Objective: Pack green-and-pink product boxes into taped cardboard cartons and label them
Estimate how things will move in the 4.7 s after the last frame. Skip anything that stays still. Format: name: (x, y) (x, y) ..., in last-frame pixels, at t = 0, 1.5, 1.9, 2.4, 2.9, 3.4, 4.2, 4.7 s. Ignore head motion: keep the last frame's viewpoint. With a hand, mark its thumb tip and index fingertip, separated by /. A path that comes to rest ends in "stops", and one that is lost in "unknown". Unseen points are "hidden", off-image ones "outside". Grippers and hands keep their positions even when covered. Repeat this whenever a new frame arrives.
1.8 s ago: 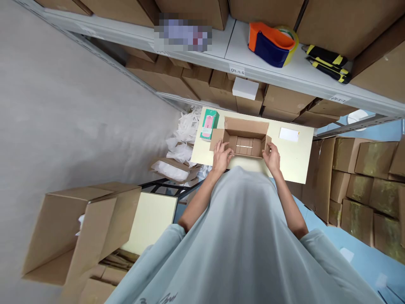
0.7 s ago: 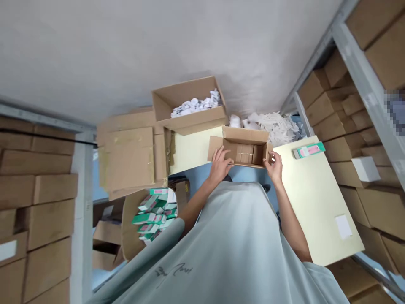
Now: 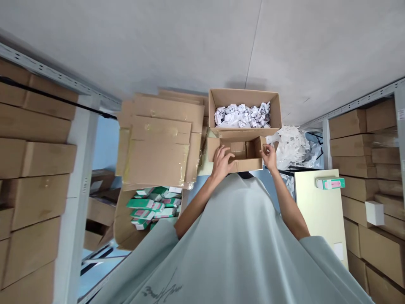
crumpled white paper ball: hidden (261, 118) (250, 148) (250, 144) stops
crumpled white paper ball: hidden hidden hidden hidden hidden (251, 137) (236, 143) (236, 143)
left hand: (234, 158)/(234, 156) (229, 133)/(230, 128) stops
right hand: (260, 149)/(262, 147) (257, 117)/(257, 117) (257, 148)/(255, 148) (244, 118)/(243, 115) unknown

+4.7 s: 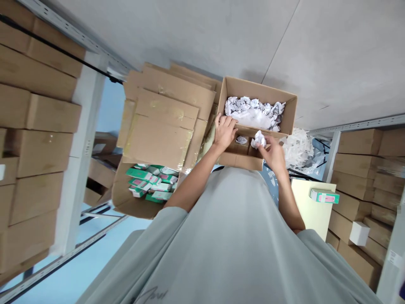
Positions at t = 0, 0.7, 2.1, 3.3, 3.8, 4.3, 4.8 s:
small brown cardboard carton: (244, 149) (244, 150) (328, 240) stops
green-and-pink product box: (325, 197) (325, 197) (325, 197) (330, 195) (349, 258) (316, 229) (315, 229)
crumpled white paper ball: (255, 144) (255, 144) (329, 246) (339, 257) hidden hidden hidden
crumpled white paper ball: (242, 140) (242, 140) (329, 235) (339, 245) hidden hidden hidden
crumpled white paper ball: (258, 140) (228, 147) (323, 223) (316, 216) hidden hidden hidden
left hand: (236, 129)/(238, 125) (217, 142)/(209, 129) (325, 216)/(323, 209) (324, 200)/(324, 194) (341, 237)/(354, 244) (317, 220)/(320, 224) (325, 225)/(327, 225)
right hand: (257, 143)/(260, 137) (274, 155)/(278, 154) (335, 266)/(322, 259) (342, 281)/(330, 273) (350, 279)/(369, 282) (318, 241)/(318, 236) (315, 241)/(312, 234)

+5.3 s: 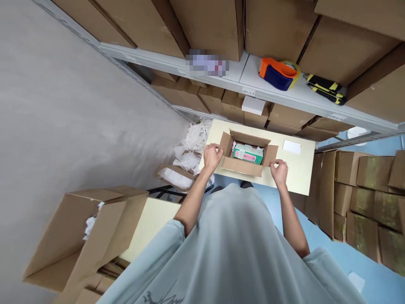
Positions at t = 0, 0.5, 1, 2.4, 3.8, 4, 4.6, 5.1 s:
small brown cardboard carton: (246, 154) (191, 187) (107, 272) (99, 272) (101, 268) stops
green-and-pink product box: (247, 154) (197, 181) (127, 253) (126, 249) stops
crumpled white paper ball: hidden hidden hidden hidden hidden hidden (80, 269) (101, 259)
left hand: (221, 148)/(222, 149) (165, 196)/(167, 196) (97, 299)/(101, 297) (78, 278)/(78, 270) stops
right hand: (272, 161)/(272, 163) (223, 172)/(226, 173) (130, 228)/(142, 221) (70, 249)/(74, 244) (75, 209)/(83, 205) (70, 211)/(79, 208) (80, 267)/(91, 259) (49, 276)/(55, 274)

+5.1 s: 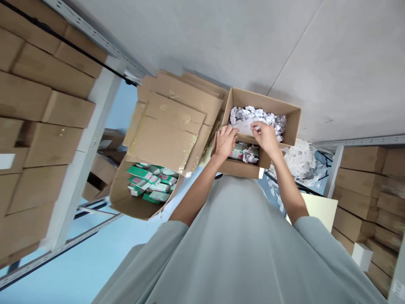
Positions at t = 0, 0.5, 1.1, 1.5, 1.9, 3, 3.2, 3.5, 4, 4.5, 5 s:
small brown cardboard carton: (242, 157) (241, 158) (240, 157) (239, 159) (239, 159) (331, 272) (333, 278) (330, 276) (338, 277) (335, 275) (334, 274)
green-and-pink product box: (239, 153) (239, 153) (239, 153) (239, 153) (238, 155) (339, 279) (346, 291) outside outside hidden hidden
crumpled white paper ball: hidden hidden hidden (223, 154) (223, 153) (323, 247) (326, 253) hidden hidden hidden hidden
crumpled white paper ball: (250, 155) (250, 155) (250, 155) (250, 155) (253, 158) (319, 268) (319, 273) (317, 266) hidden hidden hidden
crumpled white paper ball: hidden hidden (248, 153) (245, 157) (245, 158) (318, 260) (319, 265) (318, 263) hidden hidden hidden
left hand: (236, 137)/(239, 132) (235, 136)/(239, 131) (233, 137)/(240, 129) (217, 144)/(217, 129) (213, 158)/(210, 157) (318, 235)/(314, 230) (321, 242)/(319, 238) (311, 253)/(315, 248) (320, 246)/(337, 242) (320, 242)/(320, 243) (317, 236)/(320, 231)
right hand: (251, 129)/(247, 127) (232, 116)/(233, 110) (244, 152)/(248, 144) (266, 159)/(271, 156) (265, 167)/(266, 172) (322, 285)/(315, 282) (320, 287)/(314, 283) (311, 274)/(310, 269) (316, 271)/(326, 279) (317, 270)/(316, 266) (320, 274)/(313, 264)

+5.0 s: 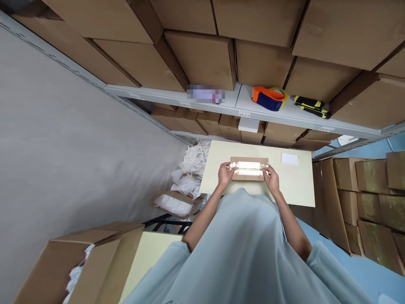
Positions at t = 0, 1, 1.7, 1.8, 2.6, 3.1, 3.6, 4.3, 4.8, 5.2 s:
orange-and-blue tape dispenser: (270, 98) (270, 98) (258, 103) (258, 126) (245, 169) (247, 176) (267, 179) (259, 165) stops
left hand: (235, 167)/(231, 163) (250, 138)/(252, 131) (249, 133)/(252, 126) (249, 149)/(249, 144) (223, 172)/(222, 160) (231, 177)/(232, 179) (224, 166)/(225, 168) (232, 166)/(233, 167) (238, 168)/(233, 161) (253, 178)/(249, 154)
right hand: (264, 170)/(261, 171) (273, 119)/(274, 112) (256, 113)/(261, 108) (253, 134)/(256, 130) (240, 183)/(243, 172) (247, 189)/(250, 179) (264, 189)/(266, 181) (256, 171)/(264, 168) (251, 170)/(262, 170) (254, 171)/(266, 170)

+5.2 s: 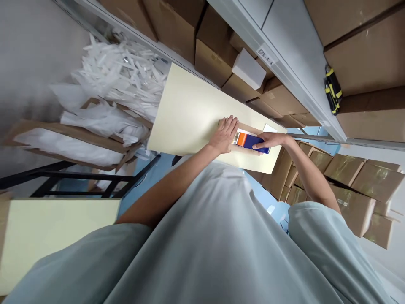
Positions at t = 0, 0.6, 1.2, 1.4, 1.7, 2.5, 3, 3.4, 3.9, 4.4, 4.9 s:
small brown cardboard carton: (244, 138) (256, 143) (248, 140) (251, 143) (260, 146) (260, 146) (247, 136) (246, 141) (237, 131) (226, 135) (226, 135)
orange-and-blue tape dispenser: (252, 142) (288, 151) (270, 146) (271, 146) (300, 113) (312, 59) (312, 59) (312, 59) (312, 59) (312, 59) (309, 57)
left hand: (236, 152)/(240, 122) (238, 150)/(239, 122) (231, 150)/(235, 123) (239, 154)/(242, 125) (286, 142)/(305, 119) (229, 129)/(217, 115) (237, 133)/(221, 130) (224, 135)/(218, 130) (206, 138)/(206, 131) (193, 123)/(198, 116) (274, 113)/(283, 106)
right hand: (250, 152)/(258, 150) (287, 159)/(290, 157) (265, 153)/(265, 149) (270, 148)/(270, 146) (300, 125)/(302, 118) (285, 127)/(294, 113) (252, 136)/(258, 133) (260, 141)/(258, 139) (251, 148)/(248, 146) (257, 141)/(253, 135) (306, 75)/(316, 63)

